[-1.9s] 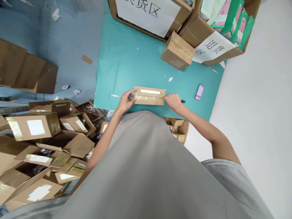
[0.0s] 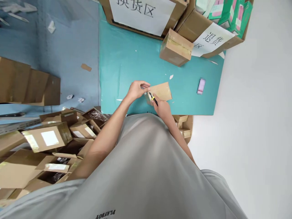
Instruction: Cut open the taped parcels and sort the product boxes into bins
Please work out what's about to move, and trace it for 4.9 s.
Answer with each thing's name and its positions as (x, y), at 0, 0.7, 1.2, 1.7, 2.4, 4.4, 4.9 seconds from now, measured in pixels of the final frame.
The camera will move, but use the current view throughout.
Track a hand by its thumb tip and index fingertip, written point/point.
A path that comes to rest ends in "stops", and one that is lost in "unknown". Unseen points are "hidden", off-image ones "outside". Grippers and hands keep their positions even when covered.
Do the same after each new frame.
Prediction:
small taped cardboard parcel: (159, 93) (158, 93) (159, 95) (159, 94) (158, 94) (148, 97) (156, 97)
black and yellow utility knife: (154, 100) (150, 100) (151, 105) (153, 103) (169, 101) (170, 102) (172, 103)
left hand: (151, 90)/(150, 86) (148, 90)/(149, 86) (148, 92)/(149, 88) (148, 90)/(147, 87) (150, 95)/(145, 89) (145, 104)/(145, 96) (146, 100)/(143, 96)
right hand: (153, 101)/(153, 94) (149, 102)/(151, 96) (152, 107)/(152, 105) (155, 107)/(152, 105) (169, 101)/(167, 94) (166, 95)/(165, 97) (170, 97)/(168, 101)

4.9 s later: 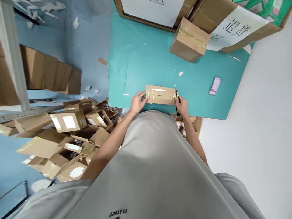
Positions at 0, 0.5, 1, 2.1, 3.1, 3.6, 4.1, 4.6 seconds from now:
small taped cardboard parcel: (161, 95) (161, 95) (161, 95) (153, 96) (164, 96) stops
black and yellow utility knife: (177, 102) (159, 99) (160, 96) (175, 104) (164, 104) (157, 103) (154, 109) (154, 105)
left hand: (149, 97)/(148, 93) (150, 98)/(150, 92) (148, 98)/(150, 91) (136, 92)/(134, 89) (155, 92)/(154, 88) (154, 92)/(155, 89) (154, 96)/(154, 93) (154, 94)/(153, 92)
right hand: (176, 96)/(174, 100) (158, 99)/(155, 96) (156, 95)/(154, 95) (170, 97)/(172, 101) (163, 104)/(162, 98) (155, 104)/(156, 99) (156, 113)/(156, 111) (159, 111)/(156, 110)

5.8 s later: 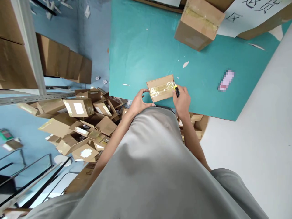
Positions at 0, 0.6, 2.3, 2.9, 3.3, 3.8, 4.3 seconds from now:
black and yellow utility knife: (177, 91) (178, 93) (174, 103) (171, 97) (170, 95) (168, 103) (184, 97)
left hand: (155, 102)/(149, 92) (156, 101)/(151, 93) (169, 100)/(178, 88) (168, 97)/(176, 88) (167, 96)/(174, 88) (166, 99)/(173, 89) (168, 98)/(170, 86)
right hand: (175, 90)/(175, 85) (176, 91)/(176, 88) (173, 97)/(174, 94) (171, 97)/(170, 96) (170, 101)/(169, 100) (168, 105)/(167, 104) (182, 99)/(186, 97)

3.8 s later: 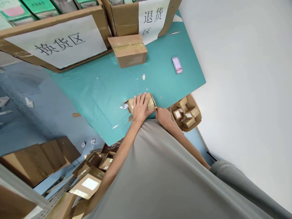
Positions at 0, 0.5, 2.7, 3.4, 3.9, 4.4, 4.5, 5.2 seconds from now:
small taped cardboard parcel: (141, 104) (142, 104) (143, 106) (142, 103) (143, 104) (142, 102) (142, 101) (148, 97)
black and yellow utility knife: (156, 109) (163, 97) (168, 98) stops
left hand: (153, 108)/(151, 98) (153, 107)/(148, 98) (147, 105)/(146, 101) (145, 98)/(143, 97) (148, 98)/(146, 97) (109, 111)/(114, 111) (115, 112)/(120, 112) (130, 101)/(133, 101)
right hand: (158, 111)/(156, 111) (163, 99)/(164, 95) (153, 108)/(150, 100) (155, 104)/(152, 105) (150, 98)/(146, 96) (149, 96)/(150, 91) (149, 95)/(150, 92) (161, 86)/(161, 85)

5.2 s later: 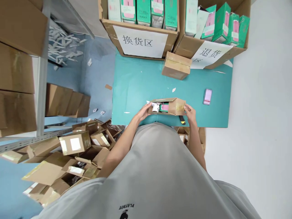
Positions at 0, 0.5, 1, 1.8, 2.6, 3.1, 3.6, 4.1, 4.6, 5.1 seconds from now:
small taped cardboard parcel: (167, 107) (156, 108) (156, 105) (158, 109) (157, 109) (157, 110) stops
green and pink product box: (164, 108) (164, 108) (164, 108) (164, 108) (164, 108) (164, 108) (158, 110) (158, 110) (160, 102) (158, 104)
crumpled white paper scrap: (155, 107) (155, 107) (155, 107) (155, 107) (128, 96) (132, 100) stops
left hand: (152, 102)/(154, 104) (143, 109)/(139, 102) (137, 109)/(135, 105) (153, 114)/(153, 106) (124, 102)/(124, 103) (145, 108)/(147, 106) (149, 108)/(152, 105) (145, 112)/(151, 104) (154, 114)/(148, 105) (149, 114)/(149, 109)
right hand: (184, 106)/(183, 104) (167, 107)/(166, 104) (168, 98)/(169, 98) (166, 110)/(167, 101) (173, 110)/(174, 104) (171, 111)/(168, 109) (164, 111)/(162, 108) (170, 105)/(169, 102) (173, 95)/(171, 92) (166, 90)/(165, 82)

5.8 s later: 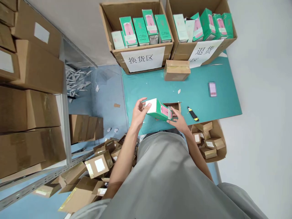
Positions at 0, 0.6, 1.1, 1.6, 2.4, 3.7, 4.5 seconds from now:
green and pink product box: (158, 110) (175, 95) (180, 94) (186, 94) (180, 97) (184, 99) (183, 100)
left hand: (150, 103)/(146, 98) (169, 109)/(169, 108) (183, 109)/(174, 106) (188, 109)/(180, 106) (183, 112)/(172, 111) (184, 112)/(174, 110) (185, 113)/(174, 109)
right hand: (167, 121)/(169, 107) (181, 107)/(175, 105) (187, 103)/(181, 99) (183, 107)/(186, 93) (184, 107)/(182, 94) stops

